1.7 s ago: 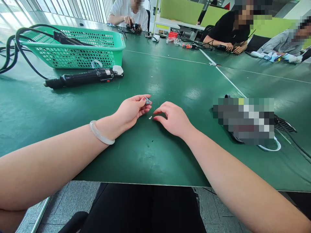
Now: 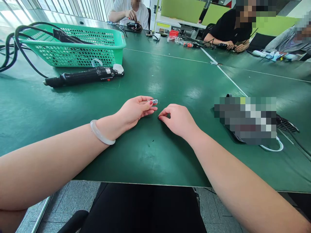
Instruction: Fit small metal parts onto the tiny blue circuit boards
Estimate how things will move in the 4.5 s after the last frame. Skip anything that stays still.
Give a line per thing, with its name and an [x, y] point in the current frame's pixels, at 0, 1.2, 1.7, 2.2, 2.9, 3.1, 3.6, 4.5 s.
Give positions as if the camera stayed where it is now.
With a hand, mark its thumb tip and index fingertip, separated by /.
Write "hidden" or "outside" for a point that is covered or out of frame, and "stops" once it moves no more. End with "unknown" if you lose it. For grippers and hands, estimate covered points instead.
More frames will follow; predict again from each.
tiny blue circuit board: [155, 102] [158, 108] [157, 108] [158, 111] [159, 111] [159, 111] [162, 104] hidden
small rectangular metal frame: [164, 121] [164, 121] [163, 120] [160, 111] [160, 111] [160, 111] [163, 104] hidden
tiny black part: [158, 117] [160, 108] [160, 108] hidden hidden hidden hidden hidden
left hand: [153, 102]/[153, 101] [158, 108]/[156, 106] [157, 110]/[155, 105] [159, 116]/[157, 109] [159, 117]/[157, 109] [160, 116]/[158, 109] [158, 114]/[156, 102] [142, 106]/[142, 102]
right hand: [162, 117]/[160, 118] [166, 105]/[164, 106] [168, 118]/[166, 122] [168, 109]/[165, 112] [167, 108]/[163, 111] [164, 112]/[162, 106] [165, 109]/[165, 105] [157, 110]/[159, 106]

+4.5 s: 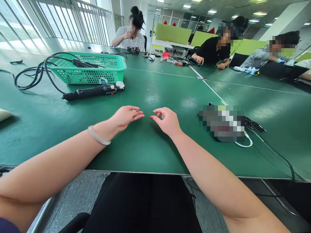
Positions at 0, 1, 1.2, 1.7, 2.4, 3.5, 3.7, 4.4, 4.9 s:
tiny blue circuit board: hidden [87, 121] [87, 121] [85, 123] [145, 114] [147, 115] [148, 115] [151, 115] [151, 115]
left hand: [140, 114]/[140, 111] [91, 122]/[88, 121] [90, 122]/[89, 121] [89, 123]/[85, 123] [149, 115]/[147, 113] [148, 119]/[151, 112] [151, 119]/[152, 112] [153, 119]/[154, 112] [153, 117]/[155, 113]

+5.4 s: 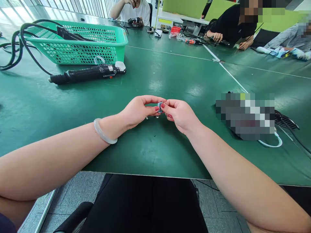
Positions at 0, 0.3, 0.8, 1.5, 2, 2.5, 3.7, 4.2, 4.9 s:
tiny blue circuit board: [160, 107] [158, 105] [151, 101] [156, 104] [155, 102] [155, 100] [156, 102] [156, 102] [153, 101]
left hand: [164, 108]/[166, 102] [160, 102]/[163, 100] [149, 99]/[152, 97] [156, 103]/[153, 101] [157, 103]/[153, 100] [157, 104]/[152, 99] [159, 105]/[152, 102] [159, 104]/[153, 102] [153, 102]/[151, 99]
right hand: [157, 103]/[162, 110] [159, 100]/[159, 107] [157, 113]/[155, 116] [160, 105]/[160, 108] [162, 103]/[160, 106] [162, 102]/[161, 106] [159, 102]/[163, 106] [162, 103]/[159, 103] [163, 103]/[159, 101]

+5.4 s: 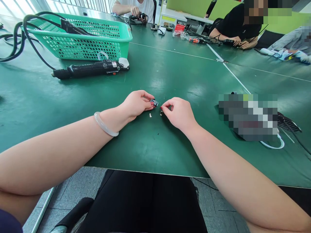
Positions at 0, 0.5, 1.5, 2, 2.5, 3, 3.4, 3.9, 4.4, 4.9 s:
tiny blue circuit board: [154, 102] [159, 105] [155, 100] [155, 102] [155, 101] [158, 102] [160, 102] [161, 100] [156, 100] [157, 100]
tiny silver metal piece: [150, 115] [150, 115] [150, 115] [149, 116] [149, 120] [162, 100] hidden hidden hidden hidden
tiny black part: [161, 108] [162, 105] [158, 101] hidden hidden hidden hidden hidden hidden hidden
left hand: [154, 105]/[154, 100] [162, 108]/[157, 104] [159, 103]/[153, 98] [158, 105]/[153, 100] [158, 105]/[153, 100] [162, 105]/[155, 100] [164, 107]/[158, 101] [161, 103]/[156, 99] stops
right hand: [164, 107]/[162, 110] [165, 104]/[164, 107] [158, 109]/[157, 111] [153, 116]/[151, 118] [151, 117]/[152, 118] [164, 101]/[162, 104] [163, 99]/[161, 101] [169, 99]/[164, 97] [162, 111]/[159, 112] [167, 109]/[158, 109]

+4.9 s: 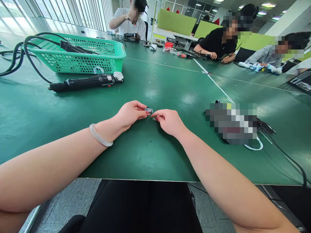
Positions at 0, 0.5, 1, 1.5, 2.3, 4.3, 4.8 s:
tiny blue circuit board: [149, 110] [148, 110] [149, 111] [153, 115] [153, 115] [138, 110] [103, 113]
small rectangular metal frame: [154, 119] [161, 117] [165, 118] [160, 113] [154, 114] hidden hidden
left hand: [151, 112]/[146, 109] [151, 112]/[146, 108] [151, 113]/[146, 109] [154, 118]/[150, 113] [153, 117]/[150, 113] [143, 112]/[146, 107] [111, 117]/[114, 110]
right hand: [159, 117]/[151, 118] [164, 118]/[158, 117] [170, 117]/[166, 118] [164, 112]/[162, 117] [160, 112]/[156, 116] unknown

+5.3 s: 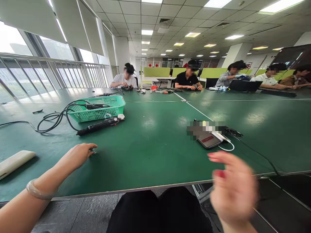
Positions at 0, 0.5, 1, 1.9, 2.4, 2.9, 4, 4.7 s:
tiny blue circuit board: [92, 151] [98, 151] [100, 146] [147, 129] [145, 132] [147, 131] [151, 131] [150, 131]
small rectangular metal frame: hidden [100, 153] [121, 147] [150, 139] [148, 139] [153, 140] stops
left hand: [96, 152]/[98, 149] [99, 150]/[100, 150] [105, 144]/[104, 147] [148, 128]/[150, 128] [145, 130]/[147, 127] [147, 130]/[149, 128] [155, 134]/[155, 128] [152, 132]/[153, 128]
right hand: [215, 172]/[213, 155] [184, 173]/[181, 162] [184, 171]/[180, 162] [152, 141]/[151, 142] [151, 139]/[150, 140] [154, 133]/[153, 135] [152, 129]/[153, 134] [153, 131]/[152, 132]

